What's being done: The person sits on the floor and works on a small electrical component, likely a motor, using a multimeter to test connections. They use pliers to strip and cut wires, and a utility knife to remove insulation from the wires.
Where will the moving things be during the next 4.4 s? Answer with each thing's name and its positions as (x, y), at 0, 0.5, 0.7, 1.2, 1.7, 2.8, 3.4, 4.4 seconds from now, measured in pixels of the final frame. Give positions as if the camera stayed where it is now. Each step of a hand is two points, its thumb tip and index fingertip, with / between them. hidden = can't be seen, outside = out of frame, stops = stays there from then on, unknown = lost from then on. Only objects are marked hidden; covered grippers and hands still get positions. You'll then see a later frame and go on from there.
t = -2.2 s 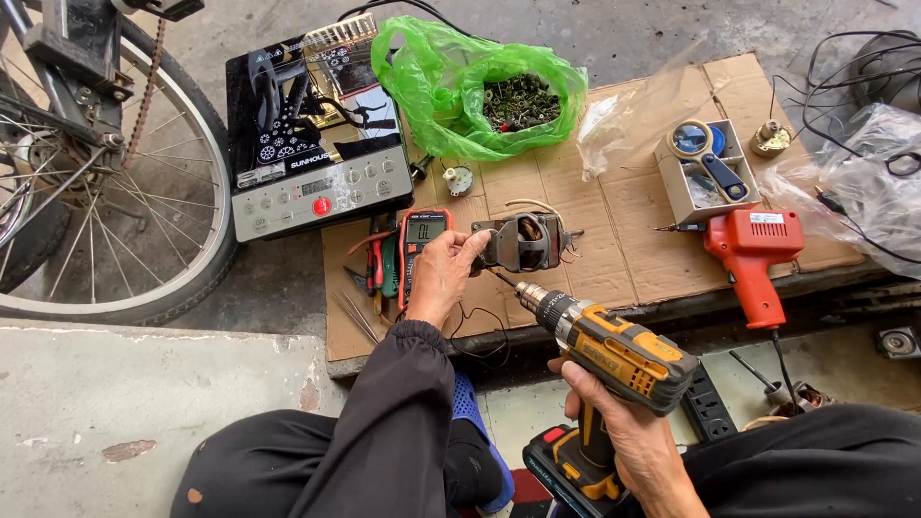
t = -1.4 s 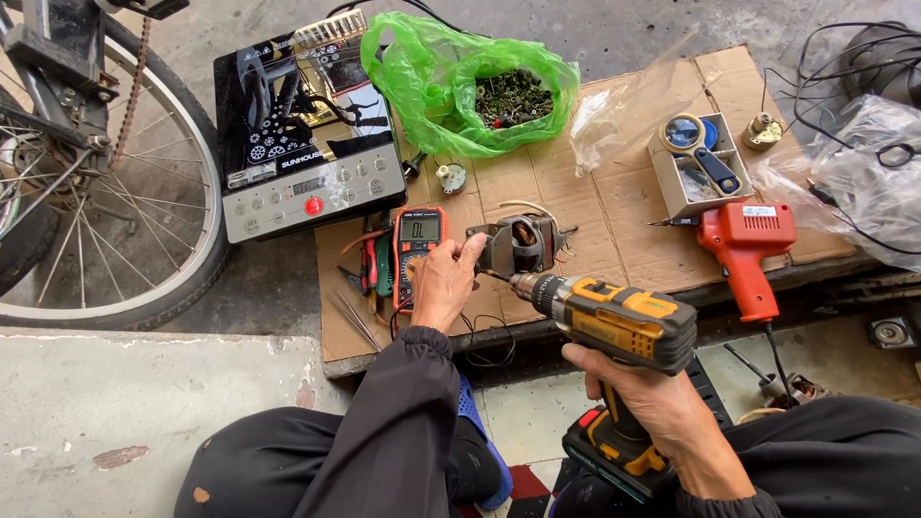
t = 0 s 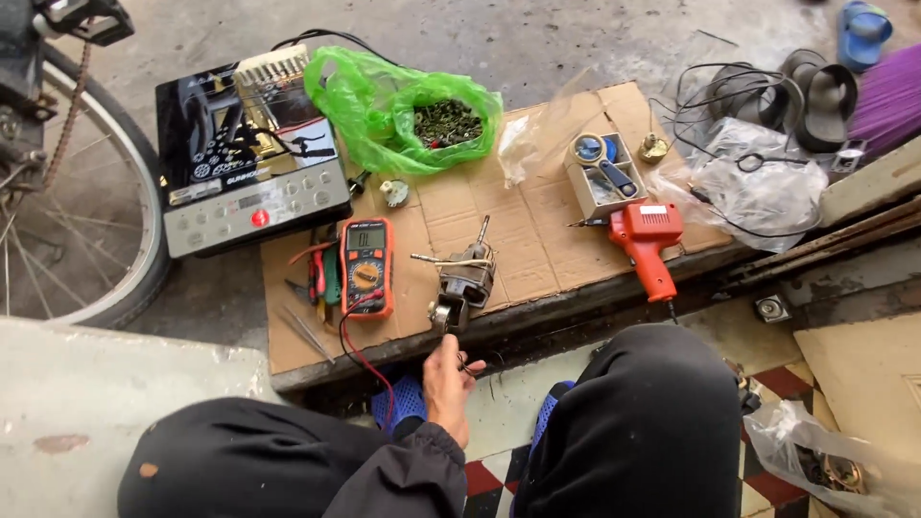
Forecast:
left hand: (450, 341)/(455, 342) (458, 362)/(472, 352) (463, 358)/(474, 348) (454, 361)/(471, 356) (452, 355)/(461, 354) (440, 360)/(460, 358) (461, 351)/(466, 351) (452, 355)/(445, 352)
right hand: (770, 514)/(750, 487) (853, 513)/(813, 493) (593, 433)/(569, 456) (505, 331)/(497, 327) (555, 317)/(551, 320) (412, 355)/(396, 344) (456, 345)/(458, 341) (467, 337)/(462, 346)

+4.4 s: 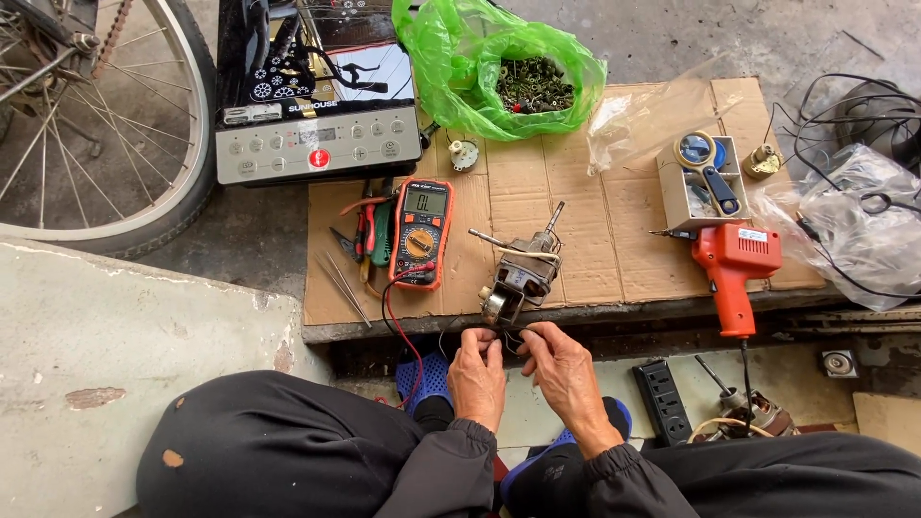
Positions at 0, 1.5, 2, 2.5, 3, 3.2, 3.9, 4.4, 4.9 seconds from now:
left hand: (496, 345)/(489, 340) (512, 348)/(519, 339) (520, 348)/(519, 336) (511, 350)/(509, 336) (509, 353)/(510, 334) (512, 354)/(513, 334) (506, 350)/(508, 342) (528, 351)/(526, 346) (543, 354)/(548, 339)
right hand: (526, 336)/(517, 343) (525, 335)/(519, 340) (528, 334)/(527, 332) (518, 361)/(516, 346) (517, 349)/(507, 350) (516, 349)/(508, 348) (529, 346)/(526, 354) (537, 352)/(532, 335) (557, 372)/(551, 351)

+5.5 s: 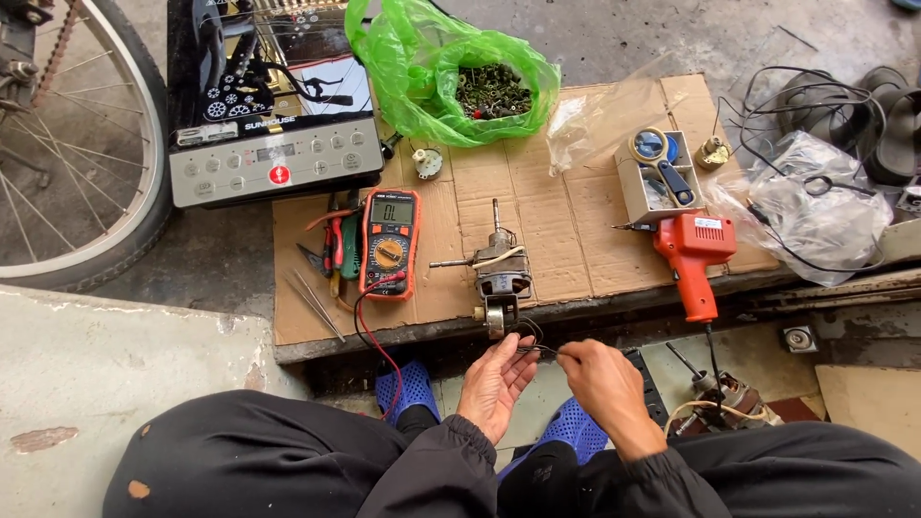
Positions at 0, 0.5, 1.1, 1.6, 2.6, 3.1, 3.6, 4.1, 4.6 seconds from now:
right hand: (562, 356)/(557, 360) (575, 373)/(576, 393) (585, 369)/(580, 388) (588, 387)/(586, 401) (534, 344)/(527, 352) (546, 330)/(541, 322) (534, 326)/(539, 330) (531, 342)/(521, 332) (520, 338)/(515, 345)

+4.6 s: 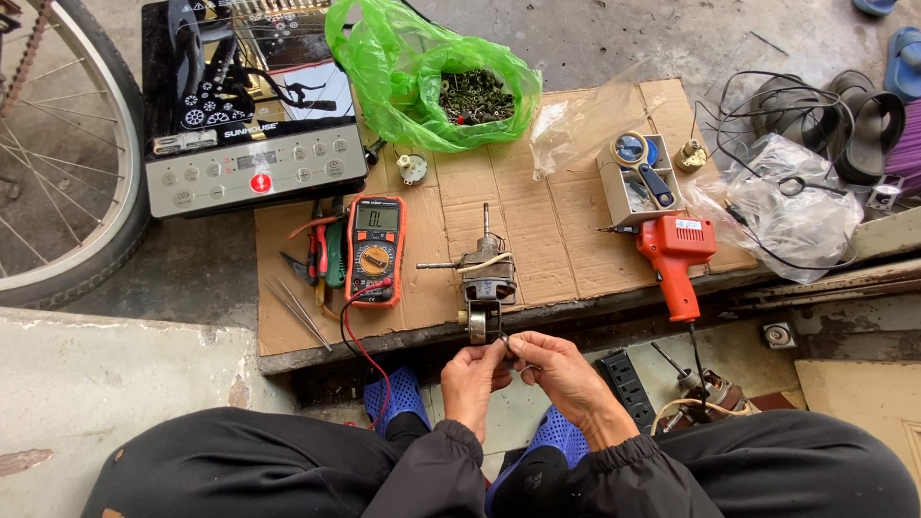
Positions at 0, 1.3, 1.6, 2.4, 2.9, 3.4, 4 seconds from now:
left hand: (503, 340)/(497, 351) (461, 309)/(465, 295) (472, 297)/(476, 284) (505, 338)/(497, 323) (505, 333)/(503, 331) (503, 336)/(505, 329) (508, 346)/(510, 331)
right hand: (511, 342)/(505, 349) (522, 329)/(507, 319) (514, 328)/(506, 322) (523, 331)/(517, 327) (521, 328)/(519, 314) (516, 338)/(507, 330) (518, 330)/(519, 346)

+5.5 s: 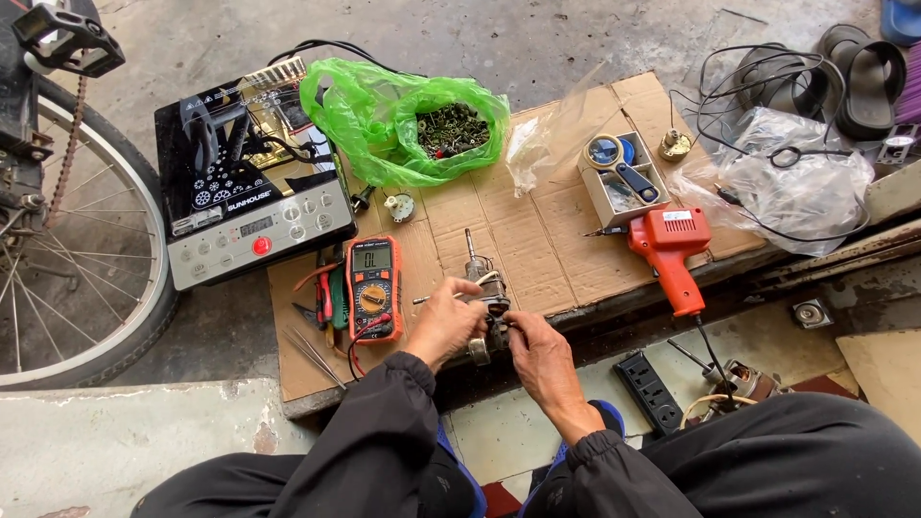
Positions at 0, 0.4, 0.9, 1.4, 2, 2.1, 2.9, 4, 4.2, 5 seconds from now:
small metal fan motor with wires: (485, 304) (480, 305) (483, 301) (486, 289) (492, 278) stops
left hand: (482, 310)/(476, 294) (421, 254)/(421, 252) (475, 262)/(461, 278) (455, 273)/(472, 300) (446, 345)/(460, 333) (432, 366)/(476, 375) (487, 278)/(486, 290) (481, 278)/(475, 292) (470, 281)/(478, 292) (468, 363)/(493, 362)
right hand: (509, 331)/(503, 319) (524, 325)/(526, 312) (498, 275)/(497, 289) (477, 244)/(474, 250) (541, 323)/(528, 325) (523, 311)/(514, 309) outside/(876, 473) outside outside unknown

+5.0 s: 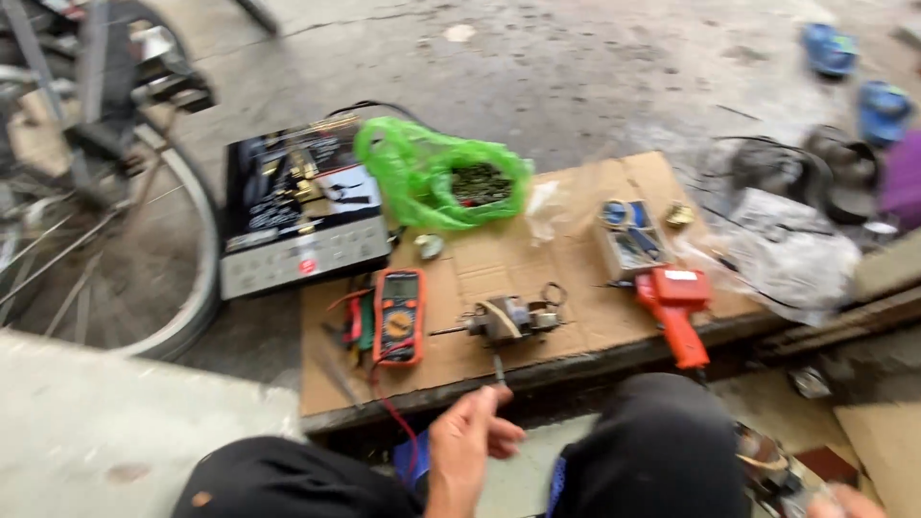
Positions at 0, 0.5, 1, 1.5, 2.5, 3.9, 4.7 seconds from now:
green utility knife: (364, 322) (364, 322) (364, 322) (340, 321) (541, 398) (527, 335) (521, 336)
left hand: (486, 390)/(507, 392) (439, 397)/(441, 378) (365, 326)/(350, 323) (347, 339)/(318, 344) (494, 315)/(495, 304) (510, 314)/(517, 308) (510, 314)/(519, 307)

